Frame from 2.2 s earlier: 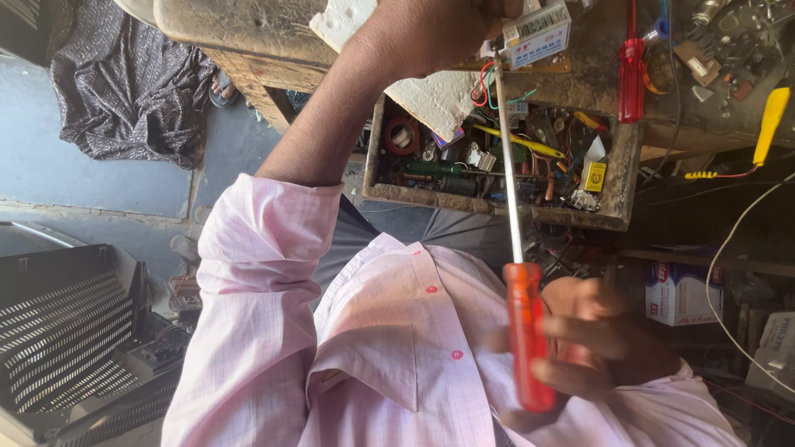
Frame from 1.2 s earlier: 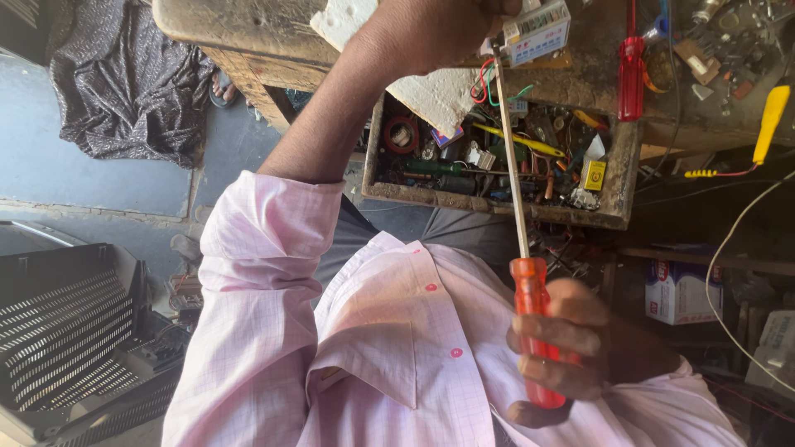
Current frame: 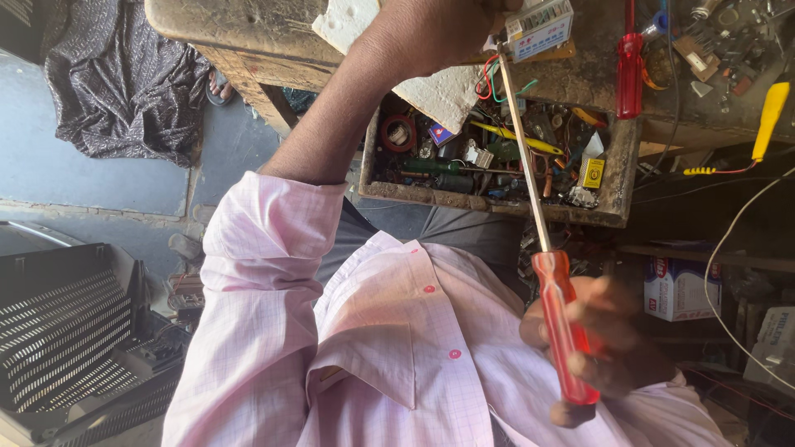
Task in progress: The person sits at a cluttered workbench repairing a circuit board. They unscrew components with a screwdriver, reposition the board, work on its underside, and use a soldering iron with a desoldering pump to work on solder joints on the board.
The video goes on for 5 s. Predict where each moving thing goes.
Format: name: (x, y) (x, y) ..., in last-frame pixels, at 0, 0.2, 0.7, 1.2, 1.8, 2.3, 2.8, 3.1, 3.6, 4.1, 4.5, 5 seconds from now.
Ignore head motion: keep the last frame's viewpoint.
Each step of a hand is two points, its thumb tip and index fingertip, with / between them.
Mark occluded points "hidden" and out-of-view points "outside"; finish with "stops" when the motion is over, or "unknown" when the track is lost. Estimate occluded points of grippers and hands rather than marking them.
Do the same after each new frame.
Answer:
long screwdriver with orange-red handle: (549, 256) (605, 271) (548, 173) (536, 135) stops
large circuit board: (556, 52) (557, 49) (387, 13) (375, 7) outside outside outside outside outside outside outside outside
small labelled module with red and green wires: (539, 29) (541, 28) (526, 39) (508, 43) (508, 36) (498, 33) (443, 6) outside outside outside stops
left hand: (500, 21)/(497, 12) (505, 18)/(500, 14) (488, 34)/(487, 32) (473, 40)/(468, 33) (468, 34)/(471, 25) (452, 31)/(467, 23) outside outside outside outside outside outside
right hand: (547, 317)/(574, 401) (628, 338)/(697, 391) (588, 185)/(619, 180) (474, 132)/(476, 107) (472, 71)/(457, 56) (466, 60)/(450, 58) (409, 42)/(401, 33) (420, 34)/(414, 24) (457, 40)/(464, 20) (442, 44)/(465, 10) (443, 44)/(471, 4) (458, 37)/(483, 1)

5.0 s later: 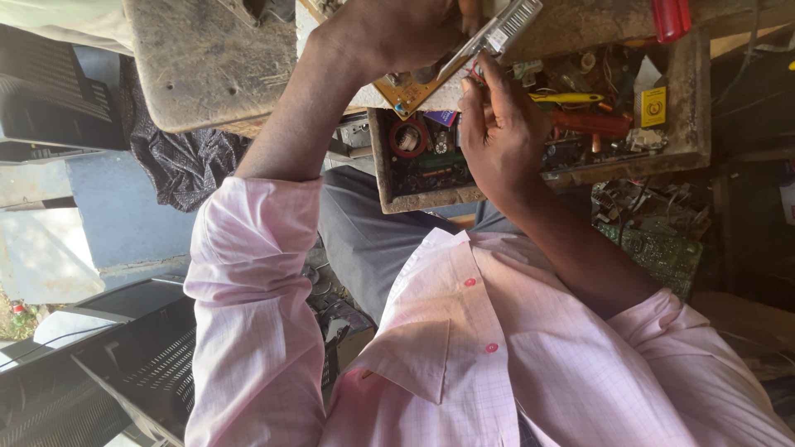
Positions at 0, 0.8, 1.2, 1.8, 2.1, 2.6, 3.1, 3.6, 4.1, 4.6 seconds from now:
large circuit board: (395, 27) (402, 25) (404, 21) (401, 15) (398, 14) (395, 14) (397, 13) (399, 12) (403, 71) (404, 71)
left hand: (465, 23)/(469, 31) (480, 23)/(474, 24) (486, 28)/(479, 24) (479, 33)/(476, 18) (477, 15)/(469, 21) (476, 20)/(471, 19) (479, 17)/(471, 17) (477, 27)/(470, 20) (475, 15)/(465, 19) (476, 17)/(470, 16)
right hand: (468, 86)/(481, 52) (471, 86)/(485, 55) (473, 85)/(490, 52) (469, 79)/(487, 46) (468, 75)/(486, 43) (467, 76)/(485, 44) (471, 71)/(487, 40) stops

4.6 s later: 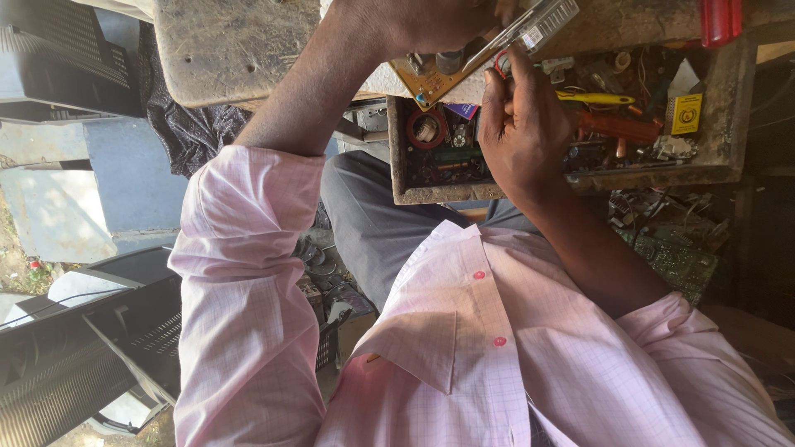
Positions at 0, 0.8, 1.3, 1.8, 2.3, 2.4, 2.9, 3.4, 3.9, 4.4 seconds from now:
left hand: (501, 18)/(495, 16) (505, 15)/(491, 11) (503, 27)/(492, 16) (503, 30)/(496, 15) (497, 29)/(493, 12) (500, 25)/(490, 14) (504, 24)/(498, 14) (503, 22)/(492, 16) (500, 27)/(501, 15) (515, 31)/(515, 30)
right hand: (491, 73)/(511, 44) (502, 55)/(511, 46) (501, 55)/(509, 51) (501, 54)/(509, 50) (502, 49)/(510, 44) stops

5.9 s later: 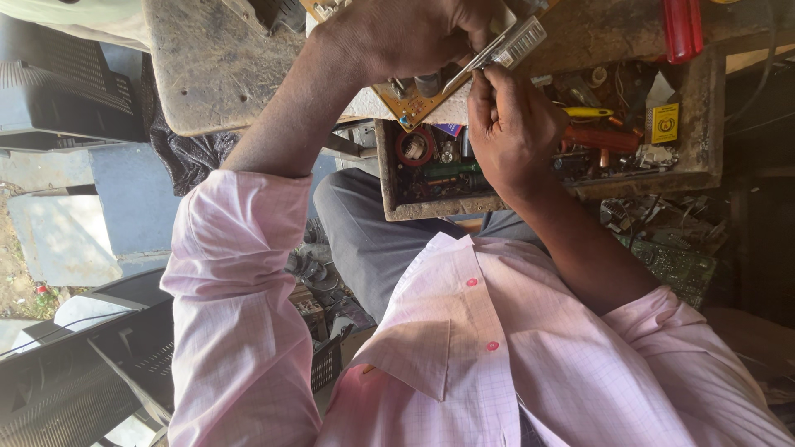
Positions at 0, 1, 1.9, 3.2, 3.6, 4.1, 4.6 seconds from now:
large circuit board: (414, 87) (363, 27) (364, 32) (431, 75) stops
small labelled module with red and green wires: (519, 43) (523, 46) (531, 49) (633, 106) (624, 138) (617, 134) (614, 133)
left hand: (478, 55)/(486, 58) (481, 42)/(481, 36) (477, 33)/(485, 28) (529, 138)/(538, 126) (570, 147)/(581, 133) (575, 145)/(589, 134) (574, 153)/(588, 137)
right hand: (478, 71)/(487, 67) (480, 80)/(554, 44) (494, 80)/(527, 45) (616, 129)/(669, 87) (611, 160)/(652, 122) (597, 156)/(644, 120) (597, 158)/(633, 117)

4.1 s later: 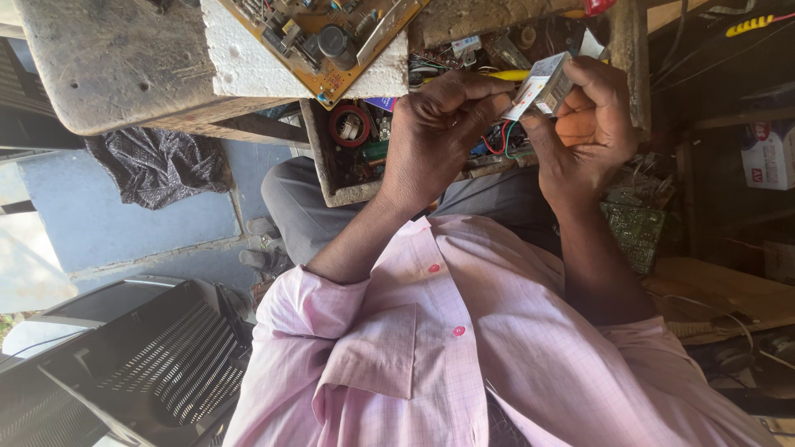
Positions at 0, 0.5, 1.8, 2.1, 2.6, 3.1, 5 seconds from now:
large circuit board: (320, 22) (320, 22) (320, 22) (320, 22) (320, 22) (320, 22) outside
small labelled module with red and green wires: (542, 86) (538, 87) (517, 114) (514, 115) (510, 120) (511, 120) (582, 36)
left hand: (498, 102)/(511, 88) (498, 111)/(510, 92) (497, 143)/(506, 118) (496, 141)/(501, 116) (495, 142)/(499, 104) (486, 135)/(484, 73) (279, 120)/(225, 100)
right hand: (526, 113)/(568, 67) (525, 115)/(558, 66) (520, 136)/(524, 104) (517, 137)/(523, 100) (516, 138)/(521, 98) (515, 132)/(522, 96) unknown

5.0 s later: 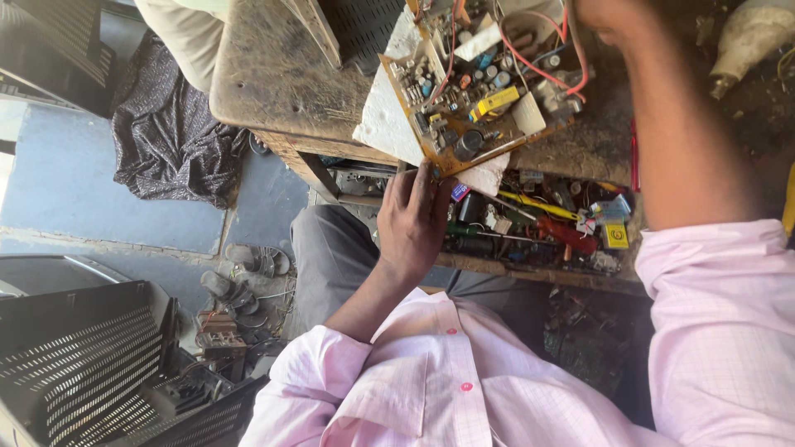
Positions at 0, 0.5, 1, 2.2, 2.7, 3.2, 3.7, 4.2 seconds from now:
large circuit board: (482, 68) (492, 62) (518, 123) (475, 167) (480, 147) (473, 135) (484, 131) (490, 135)
left hand: (448, 186)/(427, 159) (436, 185)/(424, 151) (414, 197)/(401, 169) (387, 211)/(404, 225) (401, 185)/(418, 202) (398, 180)/(393, 153) (411, 180)/(403, 153) (427, 188)/(410, 151)

